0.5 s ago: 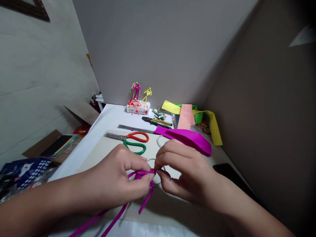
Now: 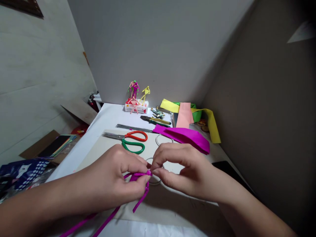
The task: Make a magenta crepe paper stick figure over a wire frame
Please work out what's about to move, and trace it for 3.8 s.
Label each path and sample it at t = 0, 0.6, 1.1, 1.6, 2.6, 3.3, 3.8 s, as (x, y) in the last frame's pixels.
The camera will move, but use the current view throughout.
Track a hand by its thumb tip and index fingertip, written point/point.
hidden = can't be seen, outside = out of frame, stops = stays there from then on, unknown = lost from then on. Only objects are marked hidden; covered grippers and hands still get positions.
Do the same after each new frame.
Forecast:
magenta crepe paper stick figure: (138, 178) (135, 180) (134, 181) (133, 183) (139, 183) (140, 174) (142, 168)
left hand: (145, 176)/(140, 195) (140, 176)/(130, 190) (141, 178)/(133, 195) (137, 182)/(127, 192) (144, 169)/(142, 184) (146, 158)/(141, 176) (148, 154)/(149, 169)
right hand: (157, 171)/(155, 176) (152, 174)/(152, 180) (154, 175)/(152, 180) (151, 178)/(150, 183) (156, 170)/(149, 159) (155, 160)/(148, 157) (152, 156)/(151, 156)

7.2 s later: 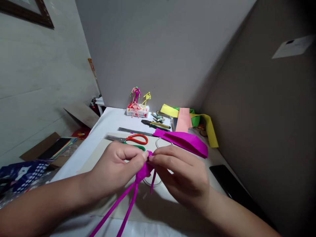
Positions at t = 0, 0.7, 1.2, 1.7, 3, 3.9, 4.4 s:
magenta crepe paper stick figure: (144, 171) (144, 171) (146, 171) (145, 178) (146, 176) (148, 175) (148, 172)
left hand: (148, 154)/(135, 174) (147, 155)/(135, 174) (148, 156)/(136, 175) (150, 162)/(143, 185) (150, 160)/(144, 181) (150, 161)/(143, 180) (149, 158)/(148, 174)
right hand: (158, 163)/(150, 164) (155, 163)/(152, 164) (156, 162)/(154, 158) (160, 172)/(149, 162) (156, 164)/(151, 161) (156, 162)/(152, 162) (158, 165)/(149, 158)

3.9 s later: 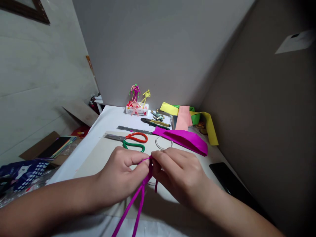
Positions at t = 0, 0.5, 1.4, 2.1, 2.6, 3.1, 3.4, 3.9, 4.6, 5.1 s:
magenta crepe paper stick figure: (148, 175) (147, 172) (146, 177) (145, 176) (145, 168) (146, 168) (144, 160) (148, 154) (149, 158) (146, 166)
left hand: (149, 160)/(143, 180) (149, 158)/(147, 174) (148, 158)/(131, 175) (148, 159)/(131, 175) (146, 156)/(140, 174) (146, 159)/(144, 174) (144, 157)/(147, 166) (143, 160)/(155, 154) (147, 160)/(155, 161) (149, 152)/(148, 169)
right hand: (155, 162)/(151, 161) (158, 165)/(148, 158) (151, 163)/(150, 159) (150, 159)/(148, 159) (151, 157)/(144, 148) (149, 157)/(146, 151) (147, 154)/(146, 146) (151, 151)/(150, 152) (157, 153)/(148, 152) (156, 154)/(149, 149)

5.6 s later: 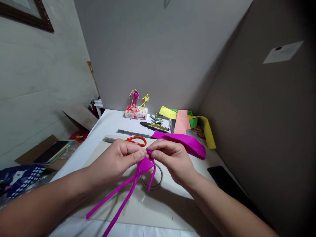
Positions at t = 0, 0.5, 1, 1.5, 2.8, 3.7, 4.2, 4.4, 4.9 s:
magenta crepe paper stick figure: (144, 167) (144, 165) (147, 164) (144, 146) (145, 150) (143, 141) (144, 139) (144, 137) (156, 148)
left hand: (148, 152)/(133, 168) (148, 150)/(134, 167) (150, 152)/(137, 170) (143, 138)/(152, 143) (148, 157)/(141, 169) (146, 149)/(146, 162) (149, 146)/(148, 159) (147, 144)/(148, 155) (152, 164)/(147, 173)
right hand: (150, 154)/(149, 150) (153, 153)/(152, 146) (151, 153)/(145, 147) (149, 149)/(150, 154) (166, 151)/(157, 150) (162, 141)/(163, 145) (164, 134)/(163, 139) (165, 134)/(163, 134) (150, 168)/(140, 161)

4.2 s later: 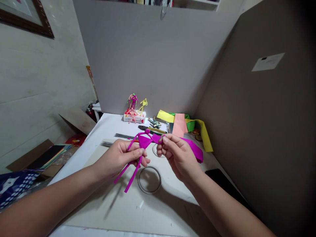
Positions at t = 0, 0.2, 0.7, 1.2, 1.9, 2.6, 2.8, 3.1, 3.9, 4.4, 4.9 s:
magenta crepe paper stick figure: (144, 143) (144, 141) (155, 152) (155, 149) (152, 151) (146, 153) (150, 148) (147, 146) (149, 148) (147, 149) (147, 145)
left hand: (148, 150)/(147, 163) (146, 148)/(147, 159) (151, 167)/(146, 177) (151, 163)/(155, 162) (150, 161)/(153, 161) (148, 157)/(151, 163) (150, 154)/(152, 161) (149, 153)/(153, 156) (147, 147)/(151, 148) (144, 142)/(150, 145) (144, 142)/(148, 140)
right hand: (163, 138)/(161, 143) (163, 137)/(162, 137) (150, 172)/(140, 165) (155, 165)/(145, 163) (152, 158)/(151, 158) (153, 150)/(153, 150) (164, 137)/(163, 128) (156, 144)/(155, 139) (156, 142)/(156, 143) (145, 155)/(147, 148) (146, 150)/(147, 156)

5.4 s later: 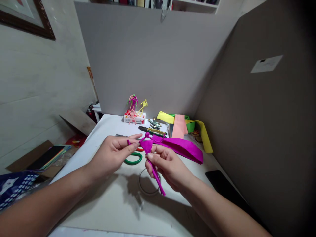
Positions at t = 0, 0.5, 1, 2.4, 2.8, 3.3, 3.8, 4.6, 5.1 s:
magenta crepe paper stick figure: (147, 147) (144, 149) (142, 156) (147, 135) (146, 135) (139, 133) (136, 131) (131, 132) (126, 127)
left hand: (141, 144)/(147, 143) (141, 142)/(145, 140) (140, 146)/(145, 147) (146, 153)/(146, 160) (148, 149)/(150, 153) (144, 140)/(149, 143) (143, 137)/(149, 142) (139, 138)/(143, 143) (134, 133)/(137, 141)
right hand: (147, 154)/(149, 156) (143, 157)/(144, 156) (142, 166)/(141, 167) (150, 149)/(148, 150) (148, 150)/(149, 148) (143, 155)/(145, 159) (144, 153)/(144, 156) (151, 158)/(143, 159) (144, 154)/(141, 149)

